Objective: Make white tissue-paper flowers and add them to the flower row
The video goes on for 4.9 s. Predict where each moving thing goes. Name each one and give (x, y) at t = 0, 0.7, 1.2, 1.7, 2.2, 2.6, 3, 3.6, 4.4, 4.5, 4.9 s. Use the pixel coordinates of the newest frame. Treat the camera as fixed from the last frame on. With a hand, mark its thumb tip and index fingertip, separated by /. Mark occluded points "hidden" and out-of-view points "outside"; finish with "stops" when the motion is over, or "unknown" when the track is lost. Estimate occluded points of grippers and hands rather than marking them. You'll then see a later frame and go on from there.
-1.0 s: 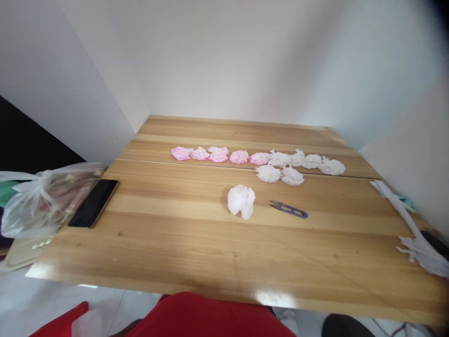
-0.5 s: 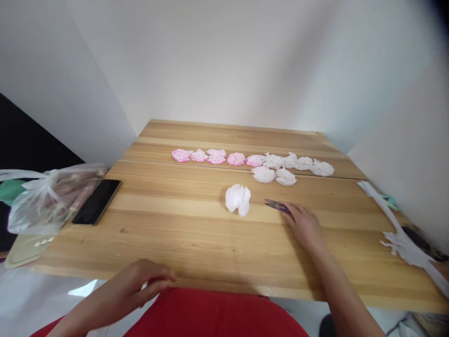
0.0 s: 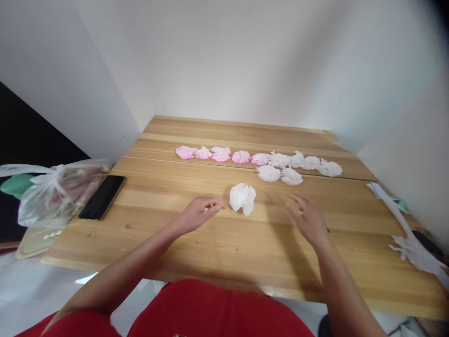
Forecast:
white tissue-paper flower: (243, 198) (243, 200) (232, 184) (236, 185) (240, 185) (239, 193) (236, 189) (239, 188) (234, 189) (234, 189) (239, 185)
purple thread snips: (296, 211) (313, 216) stops
left hand: (222, 209)/(226, 213) (241, 191)/(237, 195) (224, 177)/(219, 184) (228, 178)/(223, 186) (232, 180)/(230, 185) (232, 186)/(231, 189) (233, 188)/(230, 187) (238, 195)/(237, 191) (228, 183)/(227, 190) (227, 182)/(226, 188) (236, 191)/(231, 181)
right hand: (289, 203)/(287, 196) (247, 191)/(244, 183) (237, 209)/(229, 210) (327, 319)/(334, 329) (253, 183)/(250, 178) (245, 185)/(242, 190) (245, 189)/(242, 192) (246, 191)/(243, 192) (240, 191)/(240, 196) (242, 189)/(240, 194) (248, 186)/(245, 190)

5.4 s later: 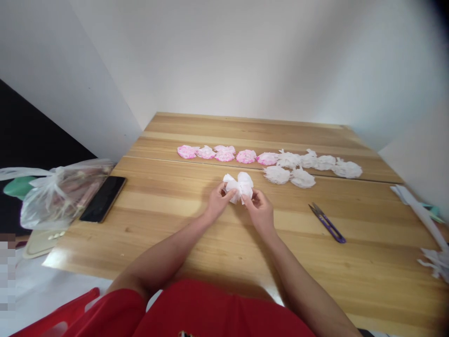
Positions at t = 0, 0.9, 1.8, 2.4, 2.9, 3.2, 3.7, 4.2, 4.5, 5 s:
left hand: (236, 190)/(233, 190) (233, 185)/(230, 195) (239, 196)/(241, 194) (239, 196)/(240, 200) (239, 195)/(240, 197) (239, 196)/(241, 197) (239, 196)/(240, 197) (239, 196)/(241, 199) (238, 195)/(239, 199) (238, 195)/(236, 194)
right hand: (246, 194)/(245, 191) (257, 190)/(254, 182) (246, 198)/(241, 192) (246, 198)/(241, 196) (245, 198)/(241, 198) (246, 198)/(242, 197) (246, 198)/(241, 197) (244, 199)/(240, 196) (247, 198)/(241, 197) (249, 198)/(243, 198)

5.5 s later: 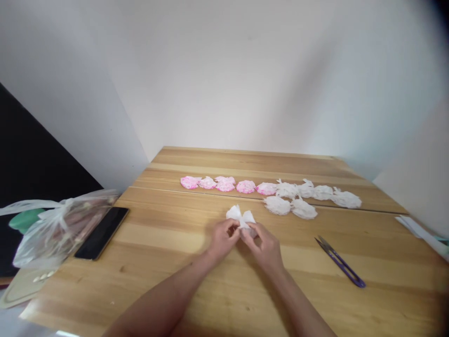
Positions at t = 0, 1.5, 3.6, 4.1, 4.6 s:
left hand: (240, 228)/(240, 230) (237, 218)/(238, 221) (237, 218)/(235, 223) (237, 217)/(236, 223) (231, 215)/(229, 220)
right hand: (247, 231)/(246, 227) (251, 226)/(252, 237) unknown

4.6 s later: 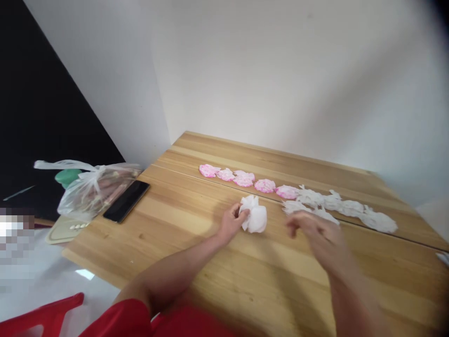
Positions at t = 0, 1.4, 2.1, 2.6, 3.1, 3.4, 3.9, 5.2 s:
white tissue-paper flower: (253, 214) (277, 181) (283, 182) (285, 182) (289, 182) (282, 181) (283, 179) (291, 186)
left hand: (248, 211)/(245, 215) (279, 182)/(271, 196) (278, 179)/(272, 198) (282, 184)/(273, 197) (282, 187)/(276, 195) (275, 183)/(268, 196) (279, 183)/(275, 191) (283, 177)/(270, 192)

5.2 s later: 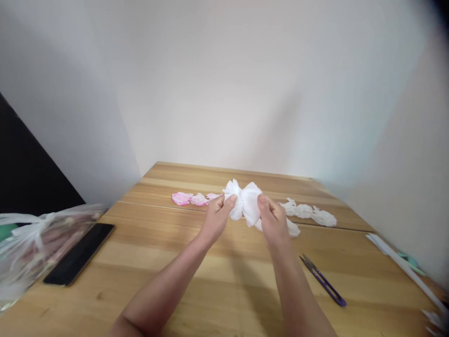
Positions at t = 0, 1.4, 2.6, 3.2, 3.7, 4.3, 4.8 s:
left hand: (235, 195)/(229, 210) (235, 195)/(231, 195) (240, 204)/(236, 202) (238, 205)/(238, 208) (239, 203)/(235, 204) (236, 203)/(234, 206) (232, 195)/(229, 201)
right hand: (257, 197)/(256, 211) (246, 201)/(244, 205) (253, 199)/(246, 203) (252, 201)/(245, 204) (250, 204)/(243, 205) (255, 197)/(255, 211) (250, 199)/(249, 207)

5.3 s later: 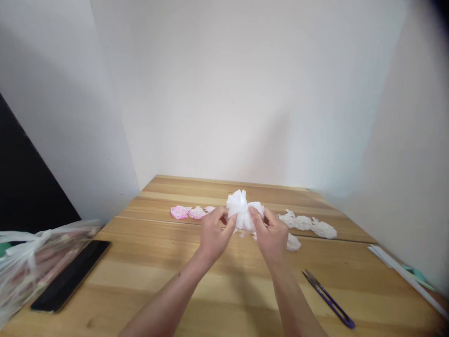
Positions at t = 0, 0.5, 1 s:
white tissue-paper flower: (243, 211) (239, 206) (233, 206)
right hand: (252, 209)/(262, 228) (253, 210)/(252, 219) (244, 215)/(247, 229)

